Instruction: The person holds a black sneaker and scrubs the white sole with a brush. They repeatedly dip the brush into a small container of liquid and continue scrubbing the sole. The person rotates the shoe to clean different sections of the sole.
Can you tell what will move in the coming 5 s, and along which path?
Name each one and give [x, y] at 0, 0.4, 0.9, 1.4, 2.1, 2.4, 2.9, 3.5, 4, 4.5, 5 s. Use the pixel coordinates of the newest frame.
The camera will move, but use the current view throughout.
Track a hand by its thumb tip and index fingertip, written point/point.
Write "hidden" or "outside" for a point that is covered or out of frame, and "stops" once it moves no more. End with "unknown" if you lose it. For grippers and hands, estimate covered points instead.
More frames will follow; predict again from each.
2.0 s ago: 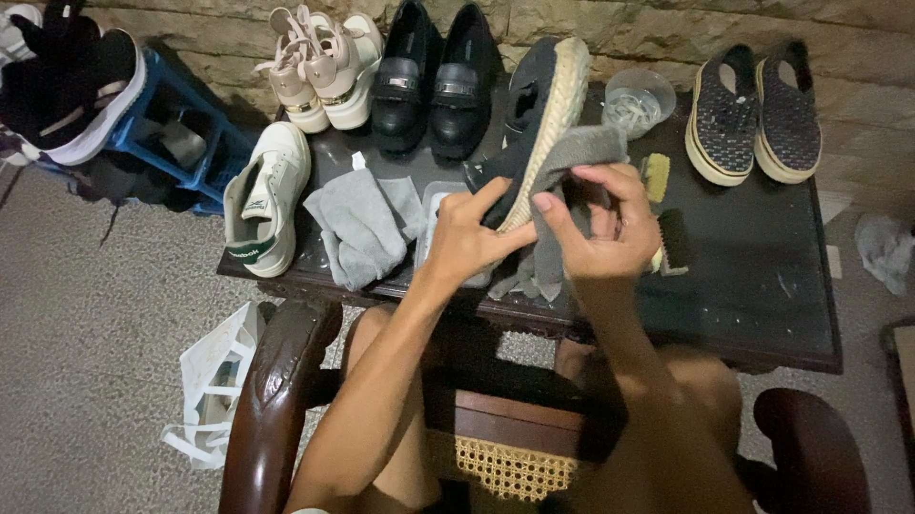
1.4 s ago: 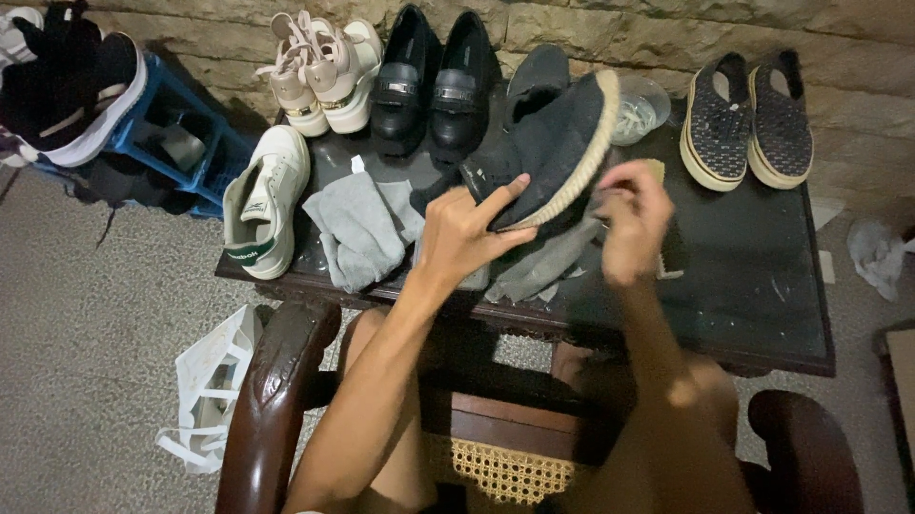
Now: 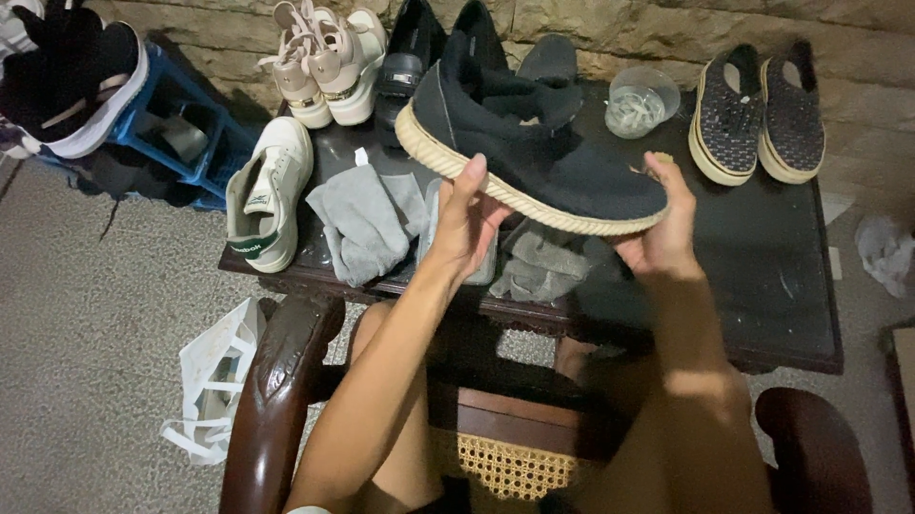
black sneaker with cream sole: [526, 160] [494, 134] [498, 137] [517, 138] [506, 123] [475, 119] [435, 112] [420, 109] [430, 111] [421, 110] [416, 108]
wooden brush with pale yellow bristles: [657, 239] [657, 239] [657, 239] [665, 236] [656, 209] [638, 186] [505, 210] [430, 240] [426, 238] [441, 215] [451, 195]
left hand: [481, 163]/[486, 149] [465, 153]/[449, 141] [463, 143]/[454, 138] [479, 146]/[480, 141] [465, 136]/[467, 130] [433, 130]/[433, 122] [384, 128]/[390, 111] [362, 128]/[373, 108] [374, 127]/[380, 113] [357, 129]/[380, 110] [346, 123]/[374, 102]
right hand: [654, 159]/[617, 158] [517, 283]/[540, 220] [558, 231]/[574, 231] [651, 254]/[659, 223] [625, 220]/[659, 188] [637, 170]/[664, 160] [519, 209]/[534, 178] [473, 241]/[449, 232] [426, 259]/[455, 227] [451, 205]/[460, 195] [474, 163]/[483, 172]

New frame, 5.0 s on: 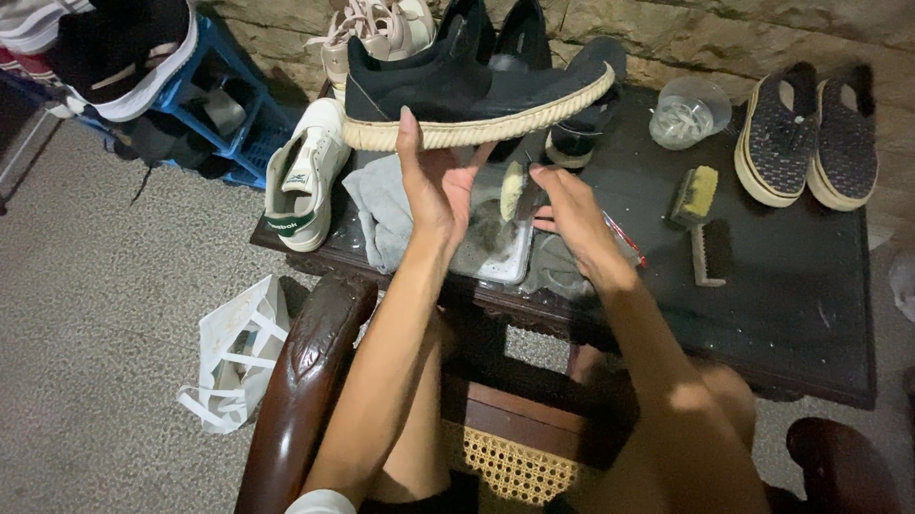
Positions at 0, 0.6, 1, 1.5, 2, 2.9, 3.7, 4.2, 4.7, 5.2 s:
wooden brush with pale yellow bristles: [518, 190] [535, 211] [520, 213] [531, 197] [529, 220] [534, 224] [545, 216] [539, 224] [549, 210] [543, 223]
left hand: [405, 109]/[431, 90] [410, 109]/[436, 89] [414, 109]/[440, 92] [406, 106]/[434, 91] [413, 103]/[442, 90] [410, 104]/[438, 94] [414, 104]/[443, 95] [410, 104]/[441, 94] [420, 110]/[447, 95] [430, 115]/[444, 102]
right hand: [526, 161]/[528, 171] [562, 180]/[561, 185] [546, 178]/[536, 191] [556, 158]/[552, 175] [541, 195]/[544, 201] [543, 204]/[550, 215] [555, 191]/[560, 205] [548, 207]/[553, 218] [570, 186]/[550, 206] [558, 203]/[556, 222]

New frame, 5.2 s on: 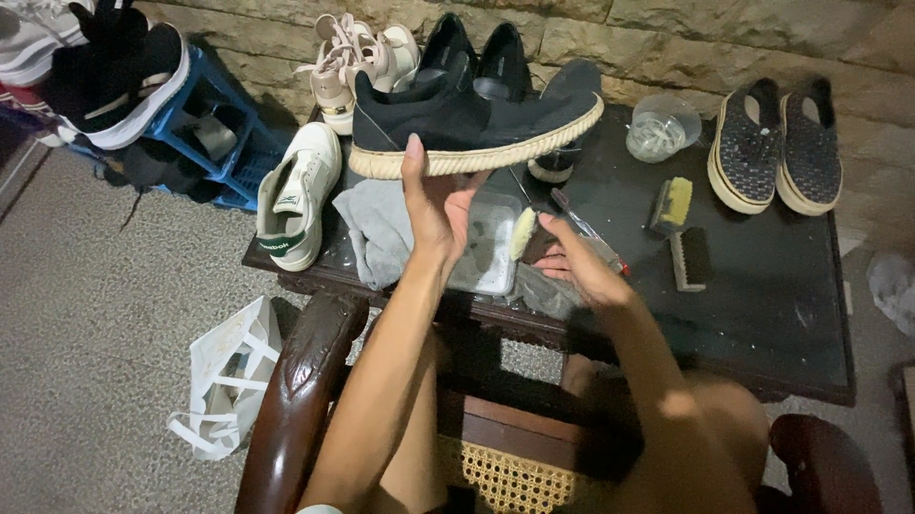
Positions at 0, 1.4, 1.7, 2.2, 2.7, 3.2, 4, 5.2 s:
black sneaker with cream sole: [473, 127] [535, 164] [542, 158] [545, 157] [548, 150] [556, 160] [553, 147] [558, 156]
wooden brush with pale yellow bristles: [529, 236] [639, 178] [612, 199] [621, 200] [624, 194] [614, 211] [618, 193] [629, 194]
left hand: [416, 137]/[430, 123] [545, 188]/[500, 168] [542, 173]/[507, 158] [537, 176]/[518, 164] [540, 174]/[511, 155] [521, 188]/[513, 166] [547, 187]/[517, 171] [556, 186]/[528, 172]
right hand: [542, 216]/[541, 234] [600, 186]/[648, 151] [558, 218]/[597, 184] [567, 214]/[604, 182] [565, 211]/[605, 172] [551, 228]/[597, 187] [559, 201]/[600, 173] [573, 205]/[614, 175]

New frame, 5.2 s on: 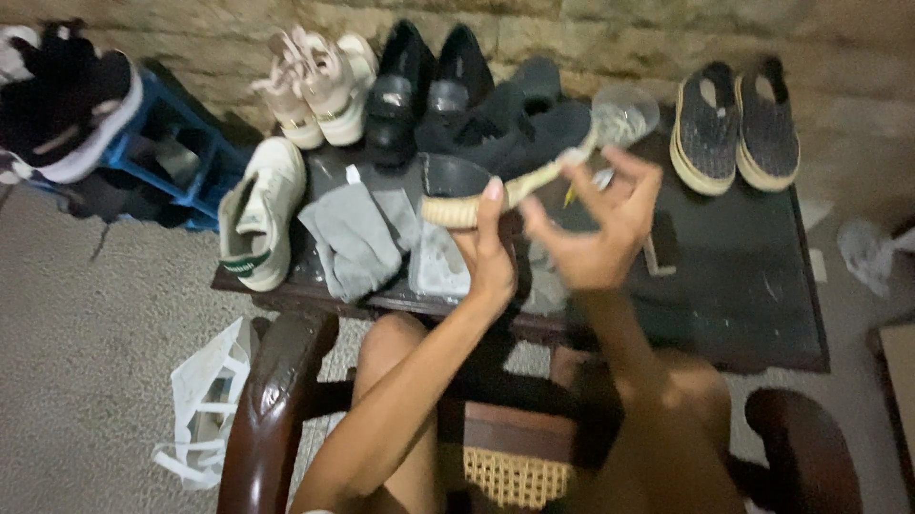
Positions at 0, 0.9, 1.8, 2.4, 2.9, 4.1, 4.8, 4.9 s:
wooden brush with pale yellow bristles: [579, 186] [597, 168] [586, 175] [568, 186] [601, 173] [571, 189] [612, 181] [608, 182]
left hand: [507, 184]/[481, 172] [507, 172]/[468, 161] [483, 172]/[467, 170] [491, 186]/[472, 182] [521, 187]/[491, 166] [507, 169]/[476, 152] [439, 158]/[448, 149] [426, 153]/[442, 143]
right hand: [528, 201]/[562, 168] [546, 172]/[586, 141] [529, 188]/[571, 151] [510, 199]/[550, 165] [555, 168]/[597, 137] [520, 211]/[557, 161] [568, 186]/[613, 145] [566, 189]/[610, 150]

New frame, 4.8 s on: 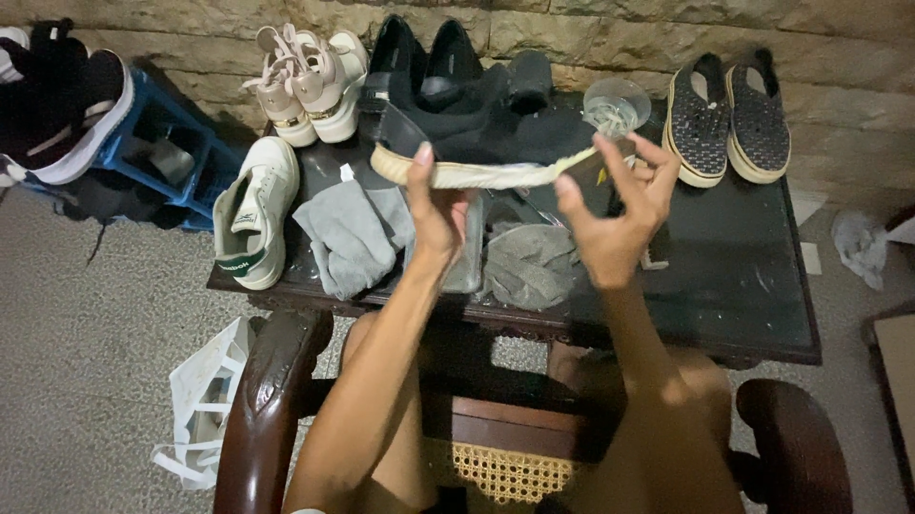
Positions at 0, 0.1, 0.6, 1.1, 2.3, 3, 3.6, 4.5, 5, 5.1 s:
black sneaker with cream sole: [486, 140] [478, 142] [486, 148] [479, 148] [464, 138] [477, 136] [486, 145] [479, 153] [469, 144] [469, 143]
wooden brush with pale yellow bristles: [599, 173] [596, 174] [591, 177] [592, 187] [590, 182] [618, 165] [615, 180] [619, 165] [608, 162] [595, 174]
left hand: [428, 152]/[437, 143] [415, 148]/[432, 138] [443, 151]/[439, 142] [427, 155]/[436, 151] [387, 143]/[415, 135] [382, 141]/[414, 135] [411, 154]/[436, 147] [428, 161]/[439, 158] [409, 155]/[433, 145] [408, 159]/[427, 147]
right hand: [556, 178]/[600, 137] [554, 182]/[597, 142] [545, 182]/[586, 146] [543, 192]/[581, 161] [538, 204]/[584, 161] [588, 170]/[633, 139] [557, 185]/[614, 152] [582, 164]/[617, 137] [566, 163]/[605, 138] [546, 181]/[591, 153]

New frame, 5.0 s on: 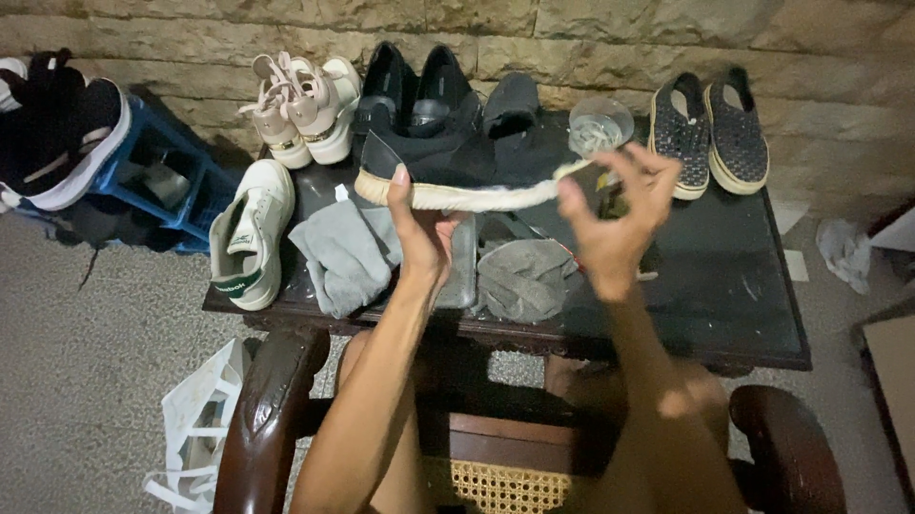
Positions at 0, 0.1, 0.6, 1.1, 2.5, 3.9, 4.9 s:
black sneaker with cream sole: [463, 164] [463, 163] [463, 161] [468, 172] [484, 173] [508, 170] [509, 176]
wooden brush with pale yellow bristles: [596, 180] [584, 191] [604, 180] [627, 179] [568, 215] [561, 207] [604, 188]
left hand: [405, 176]/[428, 165] [404, 180]/[423, 168] [394, 167]/[423, 161] [396, 169]/[433, 159] [440, 189]/[431, 170] [489, 202]/[472, 189] [496, 203]/[478, 191]
right hand: [556, 182]/[592, 157] [538, 199]/[580, 172] [559, 184]/[596, 159] [592, 171]/[628, 154] [512, 223]/[555, 198] [509, 219]/[545, 191] [570, 178]/[606, 159]

